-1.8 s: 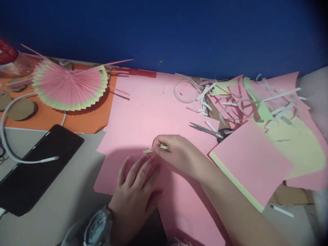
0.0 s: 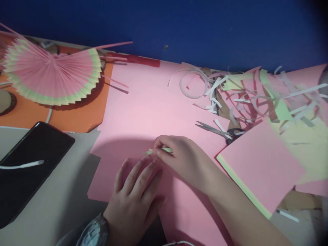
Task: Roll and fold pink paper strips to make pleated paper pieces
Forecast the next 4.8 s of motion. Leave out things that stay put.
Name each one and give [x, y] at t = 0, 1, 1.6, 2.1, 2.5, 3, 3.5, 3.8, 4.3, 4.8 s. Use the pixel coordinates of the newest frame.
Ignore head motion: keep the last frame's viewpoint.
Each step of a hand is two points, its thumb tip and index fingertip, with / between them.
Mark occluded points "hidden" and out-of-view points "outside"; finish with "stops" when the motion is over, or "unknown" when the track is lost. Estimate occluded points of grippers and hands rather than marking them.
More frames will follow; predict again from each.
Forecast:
thin light green paper strip: [165, 150] [164, 150] [157, 150] [166, 151] [173, 152] [172, 148] [175, 145] [176, 146] [175, 146] [172, 144]
left hand: [163, 195]/[163, 171] [157, 189]/[154, 166] [164, 191]/[148, 150] [165, 192]/[149, 151] [169, 197]/[150, 151] unknown

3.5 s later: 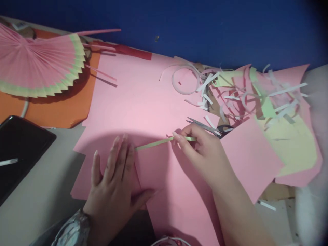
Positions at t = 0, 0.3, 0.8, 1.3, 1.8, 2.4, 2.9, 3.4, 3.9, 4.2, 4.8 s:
thin light green paper strip: [164, 141] [165, 142] [165, 142] [162, 141] [162, 140] [162, 140] [160, 141] [156, 142] [152, 143] [170, 141] [169, 138]
left hand: [154, 187]/[135, 145] [153, 185]/[144, 150] [151, 184]/[142, 148] [151, 184]/[142, 148] unknown
right hand: [177, 135]/[181, 143] [175, 137]/[181, 144] [175, 137]/[182, 145] [173, 136]/[178, 142] [172, 136]/[177, 142] [172, 135]/[177, 140] [172, 135]/[176, 141] [173, 135]/[174, 140] [174, 135]/[174, 140] [174, 136]/[174, 140] [181, 132]/[184, 136]

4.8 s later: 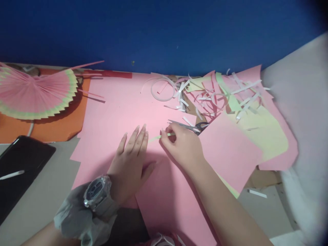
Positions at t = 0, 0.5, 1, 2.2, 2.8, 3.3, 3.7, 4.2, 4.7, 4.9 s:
thin light green paper strip: [153, 139] [158, 136] [159, 135] [158, 138] [159, 136] [158, 136] [158, 135] [153, 139] [161, 134] [162, 135]
left hand: [154, 160]/[148, 134] [155, 161]/[157, 138] [156, 161]/[158, 137] [157, 161]/[161, 142] [156, 163]/[157, 137] [156, 163]/[156, 136] [155, 160]/[155, 138] [158, 167]/[152, 141] [162, 161]/[160, 136] [161, 161]/[160, 136]
right hand: [161, 133]/[165, 136] [165, 130]/[168, 135] [165, 131]/[168, 135] [168, 132]/[169, 137] [165, 131]/[168, 136] [165, 131]/[168, 135] [172, 125]/[172, 134] [165, 134]/[167, 139] [169, 133]/[170, 135] [171, 132]/[171, 134]

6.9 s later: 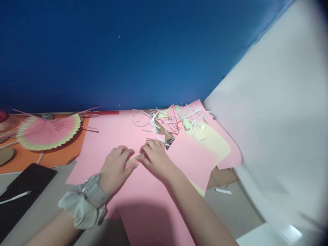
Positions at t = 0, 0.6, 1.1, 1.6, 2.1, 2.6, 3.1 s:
thin light green paper strip: [132, 161] [116, 164] [114, 158] [112, 152] [110, 148] stops
plain pink paper sheet: [149, 205] [140, 208] [130, 204] [120, 200] [112, 197] stops
pink paper sheet with yellow-green border: [193, 159] [193, 159] [193, 159] [193, 159] [182, 166] [154, 185] [112, 199]
left hand: [137, 162]/[135, 155] [114, 165]/[109, 176] unknown
right hand: [138, 157]/[140, 154] [137, 151]/[139, 154] [181, 140]/[179, 133] [194, 155]/[203, 144] [198, 154]/[202, 156] [177, 162]/[167, 162] [183, 153]/[177, 148]

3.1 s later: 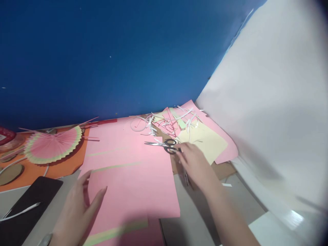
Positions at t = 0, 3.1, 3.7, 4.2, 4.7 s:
pink paper sheet with yellow-green border: [117, 202] [108, 228] stops
thin light green paper strip: hidden [98, 166] [95, 202] [103, 201] [111, 143]
right hand: [179, 151]/[174, 148] [92, 174]/[99, 164] [103, 180]/[119, 194] [104, 186]/[118, 195] [119, 164]/[107, 161]

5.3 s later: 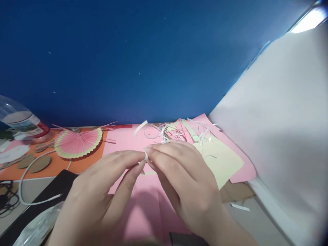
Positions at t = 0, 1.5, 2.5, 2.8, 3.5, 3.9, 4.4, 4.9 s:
thin light green paper strip: [146, 156] [145, 164] [152, 170] [150, 169] [150, 181] stops
left hand: [136, 170]/[143, 161] [139, 168]/[139, 172] [142, 163]/[140, 164] [143, 178]/[142, 194] [146, 187]/[144, 208] [146, 187]/[145, 206] [146, 186]/[142, 207] [149, 182]/[143, 201]
right hand: [157, 166]/[145, 159] [151, 165]/[142, 171] [159, 175]/[153, 184] [157, 175]/[156, 183] [157, 181]/[161, 192] [159, 184]/[162, 193] [158, 182]/[162, 192] [157, 181]/[162, 189]

